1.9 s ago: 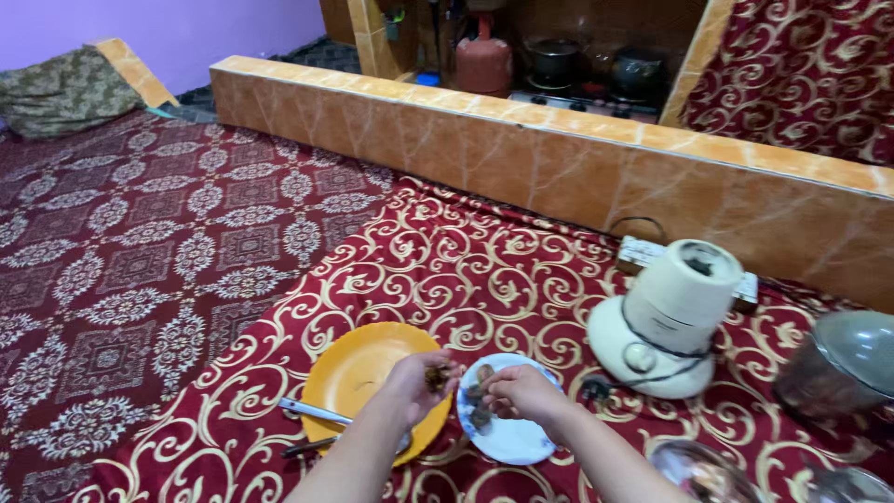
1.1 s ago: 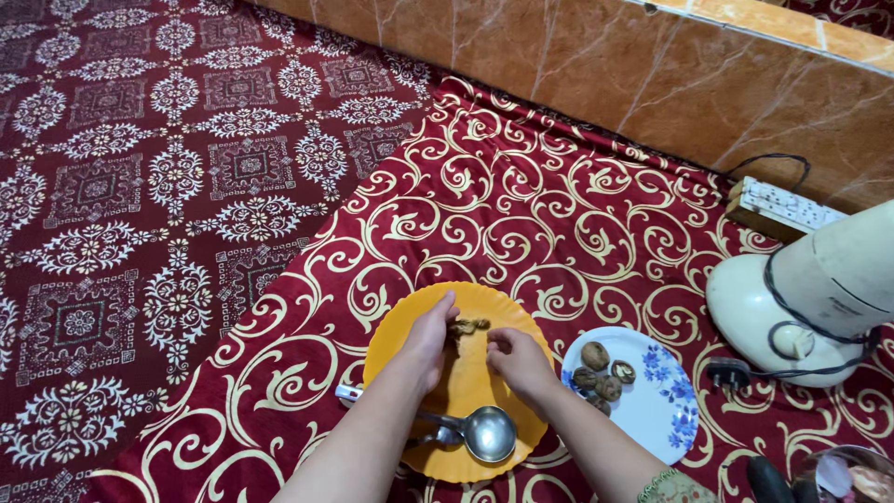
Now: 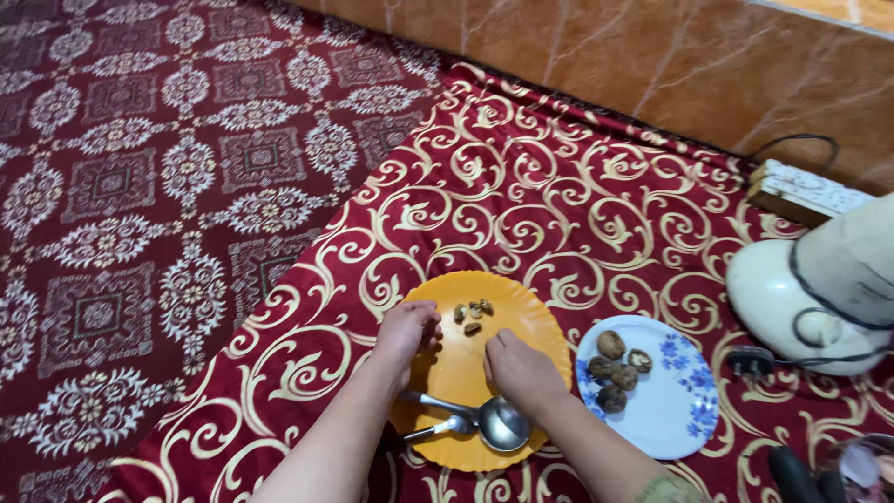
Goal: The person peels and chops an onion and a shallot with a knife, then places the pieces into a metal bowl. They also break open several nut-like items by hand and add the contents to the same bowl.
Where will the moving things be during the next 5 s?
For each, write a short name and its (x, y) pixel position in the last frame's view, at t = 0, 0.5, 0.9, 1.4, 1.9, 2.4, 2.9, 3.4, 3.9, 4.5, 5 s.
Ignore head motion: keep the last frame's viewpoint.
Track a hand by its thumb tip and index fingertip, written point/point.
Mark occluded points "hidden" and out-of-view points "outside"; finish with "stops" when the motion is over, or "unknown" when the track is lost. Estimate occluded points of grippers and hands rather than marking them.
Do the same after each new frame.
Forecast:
dark stone pestle: (792, 476) (792, 476) (792, 476) (792, 476) (792, 476) (792, 475) (770, 488) (761, 458) (805, 465) (807, 448) (773, 473)
brown walnut: hidden hidden hidden (650, 376) (686, 438) outside (728, 496) stops
white plate with blue flowers: (647, 386) (647, 386) (647, 386) (647, 386) (647, 386) (647, 386) (647, 386) (663, 379) (671, 377) (694, 392) (694, 392)
left hand: (431, 309)/(436, 305) (630, 326)/(631, 319) (607, 347)/(602, 337) (574, 371)/(569, 369) (635, 425)/(624, 423) outside/(684, 469) (691, 491)/(673, 467) (636, 453)/(628, 435) (631, 452)/(623, 417) (628, 453)/(624, 416) (649, 466)/(640, 437)
right hand: (485, 361)/(494, 353) (892, 432)/outside outside (651, 403)/(637, 365) (671, 454)/(679, 418) outside/(793, 473) outside/(784, 500) (762, 489)/(786, 453) (788, 484)/(807, 456) (787, 466)/(801, 442) (752, 467)/(746, 446)

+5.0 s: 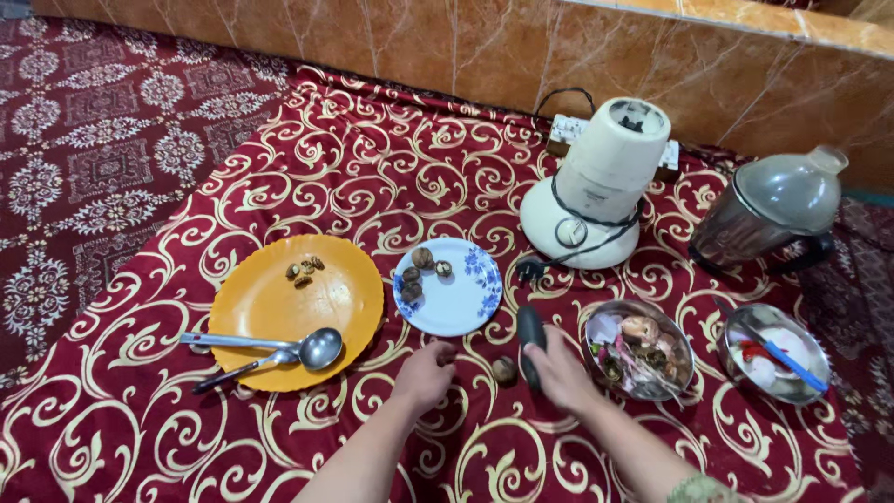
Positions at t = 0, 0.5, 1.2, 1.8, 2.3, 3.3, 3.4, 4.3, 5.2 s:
dark stone pestle: (531, 342) (526, 318) (541, 337) (552, 342) stops
brown walnut: (503, 370) (503, 370) (501, 365) (490, 367) (528, 334) (639, 319) (630, 316) (616, 319) (607, 324)
left hand: (453, 366)/(452, 346) (468, 365)/(472, 352) (492, 375)/(479, 353) (493, 376)/(482, 355) (494, 342)/(499, 348) (628, 319)/(629, 320) (619, 318)/(622, 318) (612, 322)/(615, 324) (605, 324)/(601, 319)
right hand: (524, 345)/(531, 334) (521, 345)/(539, 319) (538, 352)/(554, 336) (505, 382)/(495, 352) (518, 348)/(519, 322) (642, 333)/(627, 304) (636, 328)/(622, 304) (622, 324)/(618, 321) (630, 319)/(631, 322)

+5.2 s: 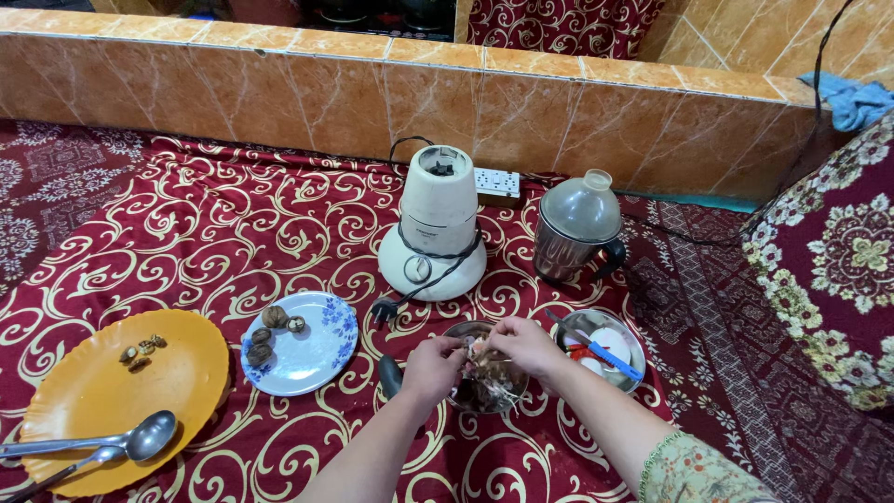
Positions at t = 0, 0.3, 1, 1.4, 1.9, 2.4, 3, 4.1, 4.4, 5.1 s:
dark stone pestle: (390, 377) (390, 377) (390, 377) (390, 377) (390, 377) (390, 377) (390, 377) (380, 360) (382, 401) (426, 438)
brown walnut: (467, 351) (454, 360) (469, 337) (472, 335) (390, 367) (385, 392) (378, 422) (378, 422) (378, 422) hidden
left hand: (463, 351)/(465, 346) (457, 345)/(476, 336) (465, 341)/(479, 328) (466, 336)/(484, 330) (390, 372)/(386, 361) (359, 392)/(358, 403) (329, 419)/(333, 428) (335, 434)/(338, 435) (336, 435)/(341, 435) (448, 364)/(464, 353)
right hand: (488, 342)/(491, 345) (497, 337)/(498, 335) (478, 339)/(475, 337) (481, 331)/(472, 331) (447, 357)/(434, 352) (383, 398)/(380, 389) (400, 398)/(416, 370) (383, 385)/(403, 343) (387, 425)/(406, 384) (459, 420)/(469, 416)

